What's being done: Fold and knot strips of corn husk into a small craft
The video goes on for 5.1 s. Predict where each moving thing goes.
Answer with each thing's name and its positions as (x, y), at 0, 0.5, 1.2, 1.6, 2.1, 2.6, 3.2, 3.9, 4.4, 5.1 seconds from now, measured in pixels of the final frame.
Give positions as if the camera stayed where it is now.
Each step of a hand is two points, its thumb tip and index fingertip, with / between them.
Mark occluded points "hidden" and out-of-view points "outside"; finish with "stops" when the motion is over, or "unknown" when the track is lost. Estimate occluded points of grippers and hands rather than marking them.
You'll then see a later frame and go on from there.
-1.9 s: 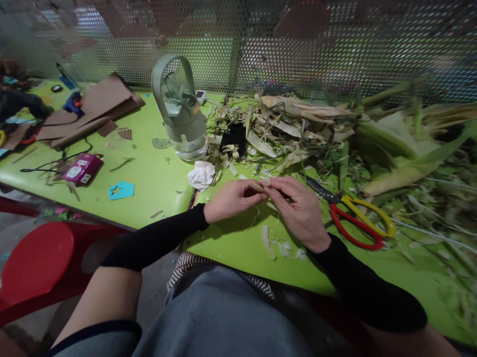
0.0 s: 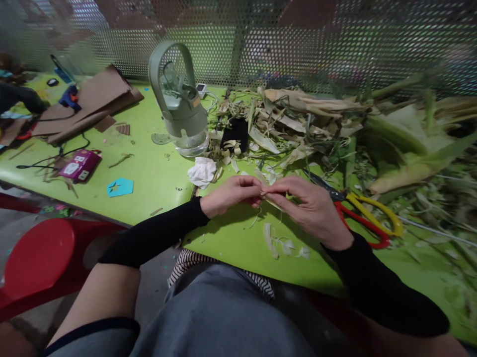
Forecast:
knotted pale corn husk strips: (262, 192) (268, 191) (268, 194) (266, 190) (268, 193) (273, 192) (272, 188) (267, 192) (271, 188) (269, 185)
left hand: (272, 189)/(263, 192) (269, 192)/(273, 191) (269, 197)/(274, 196) (268, 191)/(270, 191) (271, 192)/(270, 191) (272, 189)/(264, 189) (275, 191)/(262, 189) (266, 195)/(270, 185) (266, 189)/(269, 186) (269, 182)/(268, 182)
right hand: (268, 192)/(261, 194) (274, 190)/(267, 192) (272, 193)/(269, 195) (272, 190)/(271, 190) (272, 189)/(268, 193) (273, 185)/(277, 186) (269, 192)/(261, 183) (270, 194)/(262, 185) (277, 187)/(273, 181) (276, 182)/(276, 186)

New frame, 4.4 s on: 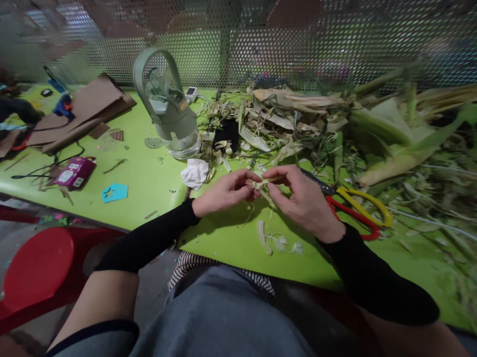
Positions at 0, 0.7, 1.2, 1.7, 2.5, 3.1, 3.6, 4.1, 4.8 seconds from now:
knotted pale corn husk strips: (261, 185) (259, 182) (259, 183) (254, 177) (252, 173) (257, 185) (262, 183) (264, 174) (266, 175)
left hand: (257, 186)/(260, 184) (258, 179)/(258, 179) (270, 187)/(254, 186) (261, 179)/(252, 176) (257, 165)/(253, 162) (264, 191)/(258, 179) (269, 185)/(260, 181) (268, 172)/(255, 176) (265, 178)/(258, 184)
right hand: (266, 184)/(262, 178) (265, 179)/(266, 183) (267, 177)/(274, 184) (256, 187)/(265, 201) (244, 183)/(253, 191) (253, 176)/(258, 188) (255, 174)/(263, 186) (261, 168)/(268, 175) (265, 170)/(268, 174)

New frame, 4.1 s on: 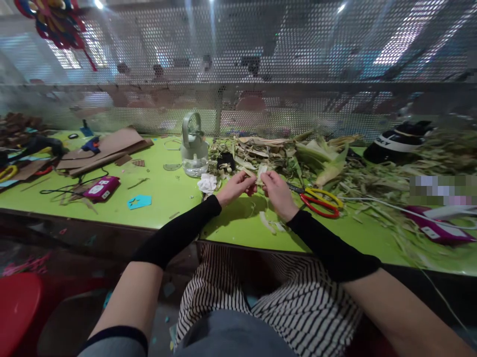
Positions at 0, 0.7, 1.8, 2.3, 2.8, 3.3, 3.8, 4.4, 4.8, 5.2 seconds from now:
knotted pale corn husk strips: (259, 178) (259, 181) (260, 191) (261, 192) (256, 187) (260, 185) (258, 181) (253, 185) (254, 187) (255, 190)
left hand: (261, 175)/(253, 180) (259, 182)/(256, 187) (263, 190)/(255, 200) (263, 189)/(254, 200) (252, 186)/(247, 187) (256, 186)/(249, 191) (252, 184)/(248, 189) (253, 186)/(248, 186) (256, 183)/(252, 189) (257, 189)/(258, 194)
right hand: (257, 172)/(261, 180) (258, 176)/(260, 182) (255, 181)/(259, 185) (255, 178)/(255, 183) (251, 188)/(255, 190) (258, 185)/(260, 187) (257, 181)/(258, 181) stops

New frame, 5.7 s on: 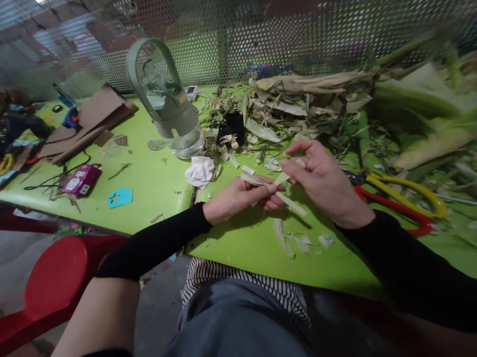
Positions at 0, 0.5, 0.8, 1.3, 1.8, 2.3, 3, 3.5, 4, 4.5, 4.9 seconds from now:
knotted pale corn husk strips: (274, 187) (267, 171) (267, 172) (270, 176) (274, 185) (288, 201) (274, 178) (272, 181) (270, 190) (268, 169) (270, 173)
left hand: (279, 187)/(282, 192) (265, 176)/(275, 170) (272, 175)/(268, 174) (275, 176)/(266, 179) (284, 190)/(281, 193) (289, 207)/(296, 215) (276, 184)/(276, 183) (281, 187)/(274, 181) (280, 184)/(270, 186) (272, 176)/(273, 163) (271, 179)/(275, 172)
right hand: (279, 160)/(285, 153) (272, 169)/(274, 178) (269, 172)/(276, 182) (270, 175)/(279, 178) (281, 160)/(272, 177) (283, 164)/(299, 188) (289, 164)/(295, 192) (277, 175)/(295, 197) (277, 178)/(305, 202) (276, 177)/(293, 198) (267, 188)/(283, 211)

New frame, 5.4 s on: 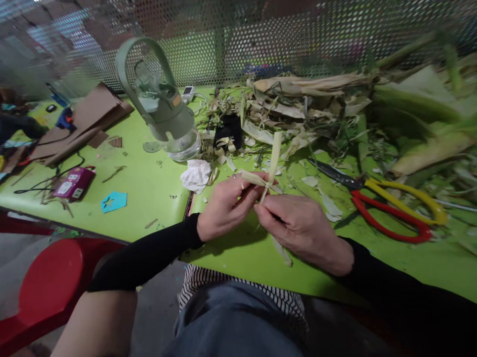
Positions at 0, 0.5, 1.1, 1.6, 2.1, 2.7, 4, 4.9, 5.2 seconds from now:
knotted pale corn husk strips: (268, 184) (260, 180) (264, 174) (265, 180) (267, 184) (265, 175) (265, 200) (265, 187) (263, 187)
left hand: (266, 187)/(271, 192) (272, 186)/(265, 176) (262, 179)/(245, 172) (270, 190)/(268, 179) (271, 188)/(267, 187) (268, 183)/(266, 177) (269, 206)/(268, 205) (262, 180)/(276, 189) (262, 184)/(269, 190)
right hand: (257, 203)/(277, 226) (257, 201)/(247, 190) (266, 185)/(266, 190) (272, 189)/(265, 186) (269, 196)/(276, 213) (269, 188)/(276, 202) (258, 189)/(257, 176) (292, 151)/(281, 158) (267, 171)/(272, 168)

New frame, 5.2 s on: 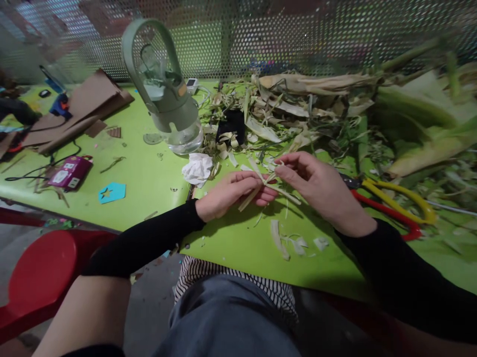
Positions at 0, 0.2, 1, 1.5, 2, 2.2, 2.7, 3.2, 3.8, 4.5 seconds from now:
knotted pale corn husk strips: (265, 183) (267, 184) (255, 171) (263, 175) (256, 175) (263, 175) (264, 176) (263, 180) (269, 193) (267, 188)
left hand: (264, 181)/(271, 186) (269, 182)/(268, 189) (265, 172)/(262, 174) (273, 177)/(267, 180) (263, 173)/(259, 176) (266, 187)/(268, 187) (272, 178)/(268, 189) (274, 198)/(272, 197) (273, 191)/(275, 200) (269, 200)/(274, 196)
right hand: (270, 168)/(274, 166) (267, 171)/(271, 169) (256, 194)/(244, 196) (269, 172)/(270, 175) (263, 184)/(258, 185) (266, 180)/(263, 181) (273, 176)/(268, 172) (265, 183)/(260, 173) (266, 182)/(261, 185) (272, 188)/(274, 194)

